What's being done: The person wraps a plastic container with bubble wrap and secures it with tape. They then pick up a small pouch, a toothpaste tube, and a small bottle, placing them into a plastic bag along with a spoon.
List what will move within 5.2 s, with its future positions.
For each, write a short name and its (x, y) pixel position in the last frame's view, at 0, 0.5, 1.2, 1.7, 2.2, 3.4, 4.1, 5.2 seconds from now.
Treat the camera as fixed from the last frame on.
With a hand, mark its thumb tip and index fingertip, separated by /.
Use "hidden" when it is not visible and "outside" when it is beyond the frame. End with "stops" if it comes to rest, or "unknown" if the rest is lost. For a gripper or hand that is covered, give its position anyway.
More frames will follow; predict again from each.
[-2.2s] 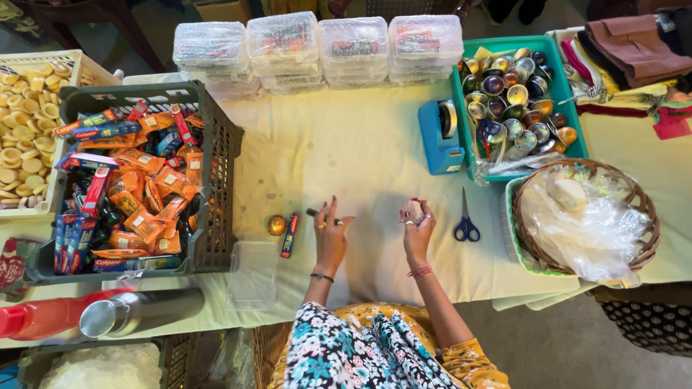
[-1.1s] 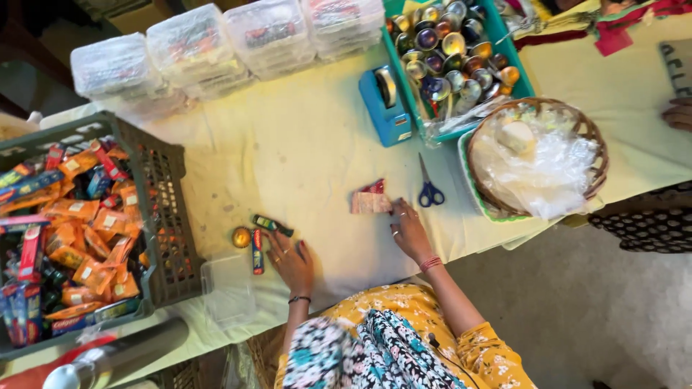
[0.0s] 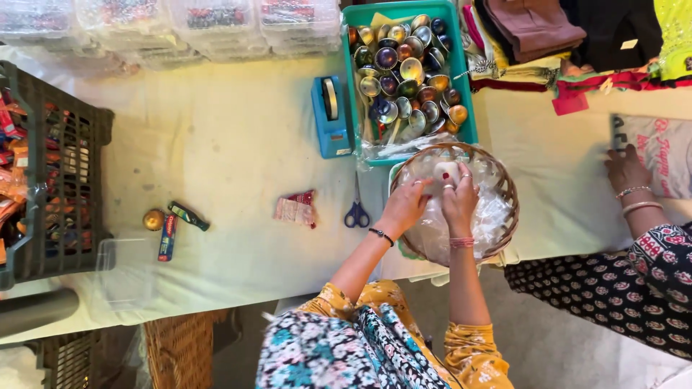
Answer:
small dark bottle: (189, 216) (189, 216) (189, 216) (189, 216) (189, 216) (189, 216) (208, 224) (240, 191)
white stone-like block: (447, 173) (467, 191) (447, 194) (448, 196) (441, 207) stops
small clear plastic bag: hidden hidden (422, 155) (343, 160) (309, 208) (232, 200) (152, 183) (219, 219)
left hand: (430, 197)/(434, 181) (433, 204)/(431, 191) (406, 184)/(409, 180) (321, 190)/(326, 187) (270, 213)/(277, 214) (190, 209)/(196, 214) (143, 188)/(159, 177) (213, 209)/(221, 197)
right hand: (449, 182)/(461, 162) (469, 202)/(481, 182) (439, 210)/(450, 186) (451, 217)/(461, 201) (330, 222)/(328, 217) (242, 233)/(245, 228) (209, 230)/(213, 208) (242, 188)/(242, 183)

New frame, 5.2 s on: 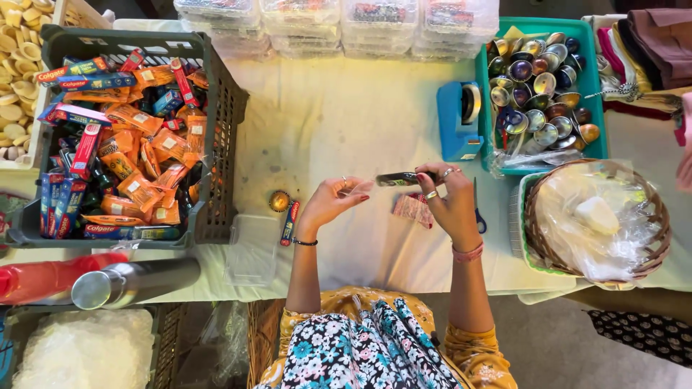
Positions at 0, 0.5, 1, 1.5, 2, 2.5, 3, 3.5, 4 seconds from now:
small dark bottle: (403, 178) (368, 181) (348, 208) (241, 199) (303, 194) (335, 196) (338, 205) (341, 206) (342, 211)
small Colgate toothpaste: (290, 221) (290, 221) (290, 221) (290, 221) (347, 227) (420, 164) (404, 156) (398, 164) (402, 173)
small clear plastic bag: (365, 203) (369, 205) (371, 210) (251, 173) (320, 180) (356, 200) (358, 207) (359, 210) (361, 217)
left hand: (364, 193)/(368, 183) (367, 198)/(372, 194) (362, 188)/(369, 187) (231, 176)/(234, 170) (301, 166)/(307, 159) (352, 187)/(357, 179) (355, 207)/(368, 192) (357, 208)/(370, 192) (357, 217)/(374, 201)
right hand: (420, 175)/(419, 171) (380, 162)/(394, 158) (365, 181)/(368, 177) (325, 209)/(325, 190) (355, 231)/(347, 221) (420, 161)/(451, 136) (407, 147)/(422, 128) (404, 156)/(419, 133) (409, 164)/(419, 148)

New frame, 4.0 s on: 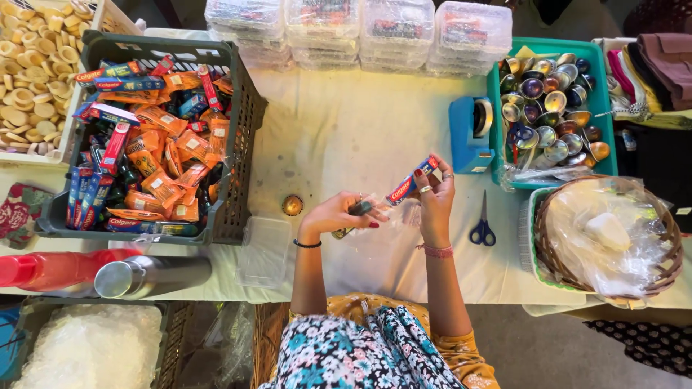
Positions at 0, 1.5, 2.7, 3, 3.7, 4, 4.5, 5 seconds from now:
small dark bottle: (353, 216) (345, 211) (350, 216) (345, 216) (301, 196) (316, 198) (340, 201) (351, 207)
small Colgate toothpaste: (412, 180) (413, 185) (364, 224) (356, 222) (313, 191) (327, 192) (349, 206) (356, 216)
small golden cup: (292, 204) (292, 204) (292, 204) (292, 204) (345, 195) (370, 191) (414, 183) (397, 185)
small clear plastic bag: (371, 221) (363, 212) (370, 222) (366, 220) (319, 186) (335, 188) (360, 207) (365, 215)
left hand: (368, 221)/(385, 207) (371, 206)/(372, 203) (372, 193)/(380, 198) (364, 188)/(370, 191) (310, 175)/(305, 164) (329, 178)/(327, 165) (364, 201)/(363, 187) (374, 219)/(375, 200)
right hand: (419, 171)/(430, 157) (419, 188)/(437, 159) (397, 188)/(391, 197) (374, 203)/(376, 194) (319, 212)/(319, 193) (303, 226)/(302, 207) (422, 193)/(426, 184) (399, 199)/(404, 187)

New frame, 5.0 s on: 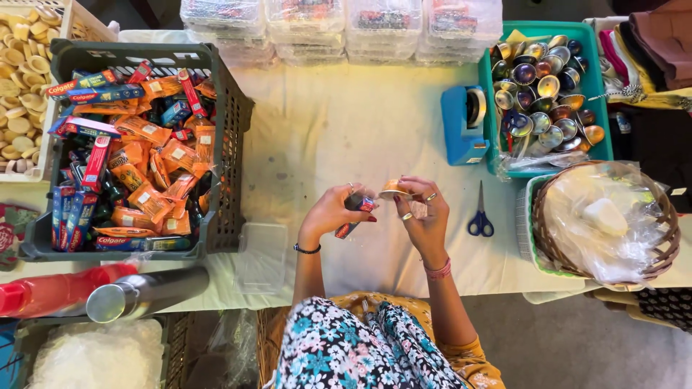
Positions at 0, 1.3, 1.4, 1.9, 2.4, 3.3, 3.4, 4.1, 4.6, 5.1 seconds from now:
small dark bottle: (349, 207) (350, 210) (350, 209) (347, 209) (351, 202) (345, 221) stops
small Colgate toothpaste: (355, 218) (352, 224) (352, 222) (359, 213) (363, 204) (356, 221) stops
small golden cup: (395, 190) (366, 234) (365, 232) (374, 217) (378, 218) (370, 230) stops
small clear plastic bag: (363, 215) (360, 222) (360, 221) (365, 210) (371, 203) (362, 217) stops
clear plastic container: (262, 257) (262, 257) (262, 257) (262, 257) (262, 257) (262, 257) (262, 257) (262, 257) (261, 255) (316, 224)
left hand: (373, 218)/(373, 199) (370, 216)/(374, 207) (369, 215)/(373, 207) (366, 200)/(370, 193) (355, 180)/(362, 182) (343, 193)/(350, 195) (340, 193)/(347, 196) (314, 218)/(301, 206) (286, 276)/(242, 268) (320, 254)/(287, 240)
right hand: (397, 198)/(402, 185) (375, 226)/(375, 218) (376, 225)/(378, 217) (383, 206)/(388, 183) (397, 191)/(392, 192) (388, 203)/(383, 199) (387, 200)/(384, 198) (396, 195)/(389, 202) stops

